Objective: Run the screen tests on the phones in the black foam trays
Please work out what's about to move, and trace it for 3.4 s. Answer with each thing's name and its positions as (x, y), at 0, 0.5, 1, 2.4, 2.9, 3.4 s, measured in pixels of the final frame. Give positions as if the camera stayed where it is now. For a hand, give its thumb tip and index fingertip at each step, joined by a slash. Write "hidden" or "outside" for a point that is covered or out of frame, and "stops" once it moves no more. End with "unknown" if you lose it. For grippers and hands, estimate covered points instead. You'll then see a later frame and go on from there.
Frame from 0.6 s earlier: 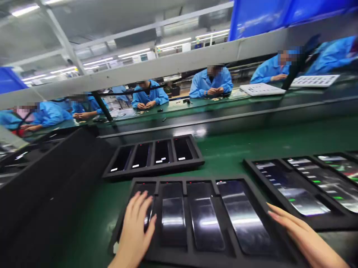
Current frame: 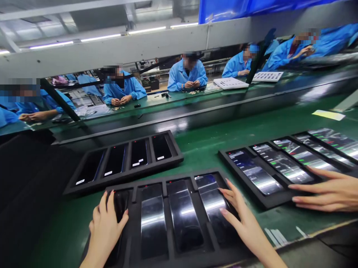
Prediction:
left hand: (121, 204)/(110, 192) (164, 200)/(164, 181) (156, 201)/(159, 181) (118, 246)/(129, 216) (137, 228)/(142, 202) outside/(140, 231)
right hand: (224, 203)/(227, 181) (209, 208)/(213, 187) (188, 218)/(197, 193) (218, 231)/(208, 207) (180, 223)/(180, 197) (188, 258)/(185, 219)

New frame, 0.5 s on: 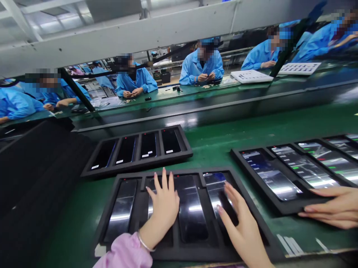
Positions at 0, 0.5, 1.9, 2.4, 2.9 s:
left hand: (171, 193)/(172, 175) (163, 192)/(167, 174) (127, 228)/(138, 204) (145, 215)/(150, 192) (139, 256)/(147, 218)
right hand: (218, 206)/(223, 185) (195, 212)/(205, 190) (226, 230)/(217, 205) (187, 216)/(188, 192) (193, 250)/(191, 214)

